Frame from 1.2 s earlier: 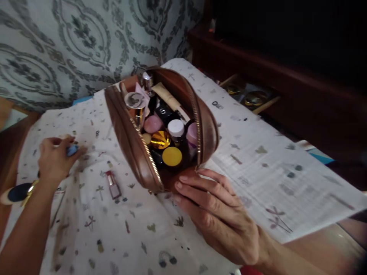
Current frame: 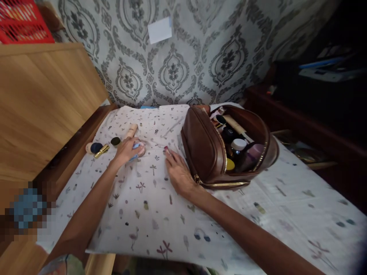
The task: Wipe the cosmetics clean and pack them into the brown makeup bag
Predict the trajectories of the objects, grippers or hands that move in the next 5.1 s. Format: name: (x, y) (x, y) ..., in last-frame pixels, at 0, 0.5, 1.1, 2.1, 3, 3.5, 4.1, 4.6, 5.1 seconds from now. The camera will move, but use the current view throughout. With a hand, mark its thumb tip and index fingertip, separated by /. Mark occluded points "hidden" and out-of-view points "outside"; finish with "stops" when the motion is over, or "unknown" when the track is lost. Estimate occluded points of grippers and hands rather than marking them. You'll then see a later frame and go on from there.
small blue cloth: (136, 147) (141, 162) (135, 169) (98, 206) (156, 181) (140, 183) (134, 185) (152, 185) (138, 187)
round cosmetic jar with pink lid: (140, 150) (147, 172) (146, 172) (148, 161) (152, 168) (155, 173) (153, 178) (158, 177) (149, 175)
left hand: (142, 146)/(140, 142) (147, 160)/(147, 159) (140, 167)/(141, 163) (99, 208)/(105, 196) (155, 180)/(158, 172) (142, 176)/(144, 173) (138, 177)/(140, 173) (143, 189)/(154, 190) (136, 188)/(142, 187)
right hand: (171, 168)/(162, 163) (148, 182)/(150, 165) (149, 182)/(150, 165) (145, 170)/(149, 153) (146, 189)/(148, 173) (144, 183)/(157, 163) (148, 193)/(151, 163) (144, 191)/(152, 170) (149, 184)/(152, 167)

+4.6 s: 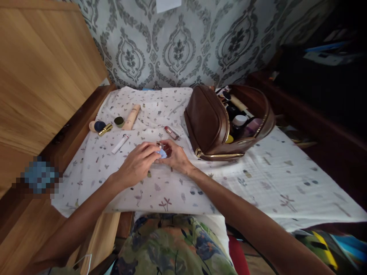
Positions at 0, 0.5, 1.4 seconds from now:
small blue cloth: (161, 154) (146, 157) (152, 153)
round cosmetic jar with pink lid: (165, 150) (157, 147) (160, 149)
left hand: (153, 156)/(163, 158) (145, 158)/(150, 158) (161, 158)/(161, 136)
right hand: (153, 160)/(158, 144) (158, 153)/(159, 141) (163, 147)/(160, 143)

